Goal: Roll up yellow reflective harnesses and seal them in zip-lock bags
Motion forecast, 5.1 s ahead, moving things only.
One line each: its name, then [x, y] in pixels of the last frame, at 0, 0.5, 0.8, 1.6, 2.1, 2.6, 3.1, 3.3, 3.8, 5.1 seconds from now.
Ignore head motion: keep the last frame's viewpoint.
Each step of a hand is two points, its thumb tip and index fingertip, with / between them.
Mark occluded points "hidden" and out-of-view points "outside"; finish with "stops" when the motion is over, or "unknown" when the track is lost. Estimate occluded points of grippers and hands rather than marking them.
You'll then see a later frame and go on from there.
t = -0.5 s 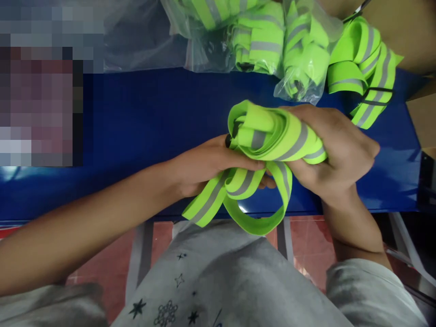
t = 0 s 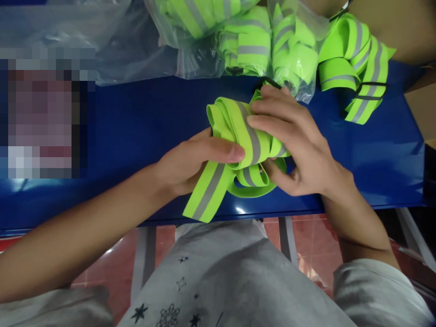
yellow reflective harness: [242, 145] [249, 149] [251, 144] [248, 147] [255, 149] [260, 142] [235, 129] [230, 123] [255, 150] [321, 91]
left hand: [254, 155]/[258, 143] [239, 166]/[249, 123] [236, 157]/[238, 121] [270, 167]/[264, 142] [270, 173]/[262, 128] [272, 175]/[273, 163] [255, 163]/[264, 146] [255, 139]/[253, 126] [260, 183]/[248, 93] unknown
right hand: [265, 169]/[244, 130] [265, 145]/[249, 109] [255, 140]/[258, 98] [268, 132]/[244, 113] [253, 166]/[241, 137] [258, 170]/[265, 103] [256, 154]/[236, 127] [241, 191]/[230, 113] [242, 181]/[243, 134] [325, 87]/[316, 55]

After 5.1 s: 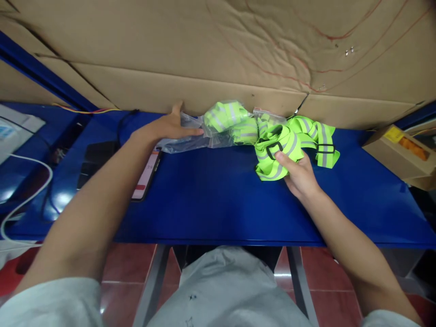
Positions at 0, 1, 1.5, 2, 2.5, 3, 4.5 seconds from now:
yellow reflective harness: [278, 153] [275, 158] [263, 166] [263, 185] [263, 187] [260, 187] [259, 193]
clear zip-lock bag: hidden [190, 149] [205, 157] [213, 173] [217, 176] stops
right hand: [274, 154]/[274, 139] [274, 158]/[271, 144] [260, 165]/[256, 154] [253, 183]/[250, 176] [251, 186]/[252, 182] stops

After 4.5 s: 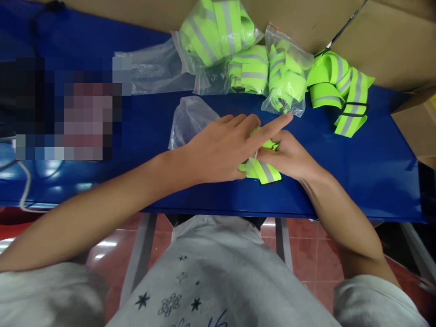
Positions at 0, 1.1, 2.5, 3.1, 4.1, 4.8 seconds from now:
yellow reflective harness: [260, 161] [245, 138] [244, 146] [227, 137] [242, 145] [236, 161]
clear zip-lock bag: [204, 132] [182, 126] [234, 142] [220, 137] [243, 148] [239, 148]
left hand: [248, 159]/[282, 117] [246, 164]/[264, 80] [245, 159]/[268, 107] [249, 161]/[283, 110] [252, 178]/[264, 114] [246, 126]/[260, 115]
right hand: [248, 153]/[248, 148] [257, 136]/[250, 134] [251, 167]/[238, 153] [238, 147]/[243, 142] [254, 147]/[254, 138] [263, 140]/[267, 134]

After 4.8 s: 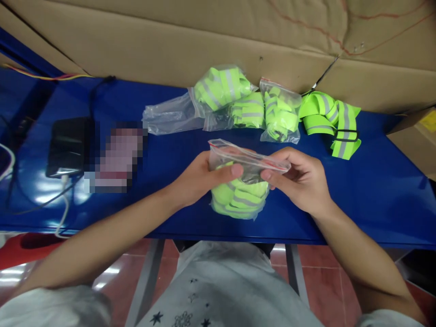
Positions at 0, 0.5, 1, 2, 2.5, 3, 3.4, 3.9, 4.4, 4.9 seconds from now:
yellow reflective harness: [239, 193] [230, 182] [226, 189] [231, 188] [228, 189] [225, 198] [228, 205] [229, 208] [227, 206] [248, 168]
clear zip-lock bag: [241, 182] [232, 175] [230, 182] [235, 180] [232, 182] [229, 191] [231, 198] [231, 201] [229, 199] [252, 163]
left hand: [245, 167]/[257, 153] [229, 146]/[243, 153] [231, 150]/[244, 160] [223, 144]/[222, 151] [228, 150]/[225, 155] [237, 163]/[234, 167] [241, 170]/[239, 172] [243, 175]/[240, 177] [241, 166]/[238, 169] [188, 127]/[184, 109]
right hand: [261, 174]/[264, 169] [270, 150]/[271, 156] [260, 155]/[265, 162] [267, 155]/[272, 160] [267, 160]/[273, 164] [255, 172]/[260, 173] [250, 174]/[254, 175] [247, 176]/[247, 176] [254, 169]/[250, 168] [287, 135]/[279, 138]

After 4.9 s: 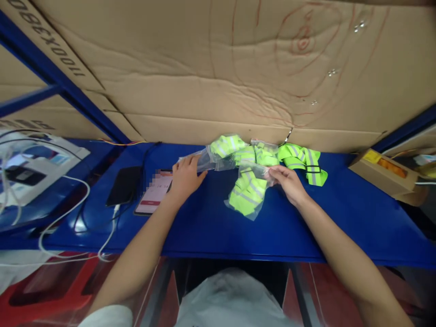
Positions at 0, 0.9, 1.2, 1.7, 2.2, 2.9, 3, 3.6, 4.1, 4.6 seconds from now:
yellow reflective harness: [247, 193] [267, 143] [262, 143] stops
clear zip-lock bag: [249, 189] [271, 142] [266, 143] stops
clear zip-lock bag: [199, 161] [200, 148] [232, 177] [209, 174] [197, 173] stops
yellow reflective harness: [303, 162] [303, 162] [303, 162] [295, 157] [312, 195] [244, 195] [238, 194] [242, 197] [242, 210] [239, 212]
left hand: [206, 168]/[204, 158] [186, 154]/[189, 149] [229, 186]/[232, 185] [198, 182]/[206, 173] [232, 190]/[240, 178] [234, 181]/[229, 189] [234, 181]/[231, 189] [235, 192]/[226, 178] [243, 199]/[241, 186] [238, 195]/[238, 189]
right hand: [268, 170]/[266, 172] [290, 144]/[288, 145] [269, 175]/[267, 173] [291, 162]/[297, 151] [316, 188]/[312, 188] [258, 194]/[264, 162] [254, 208]/[265, 168] [256, 189]/[260, 190] [250, 197]/[253, 181] [243, 205]/[240, 184]

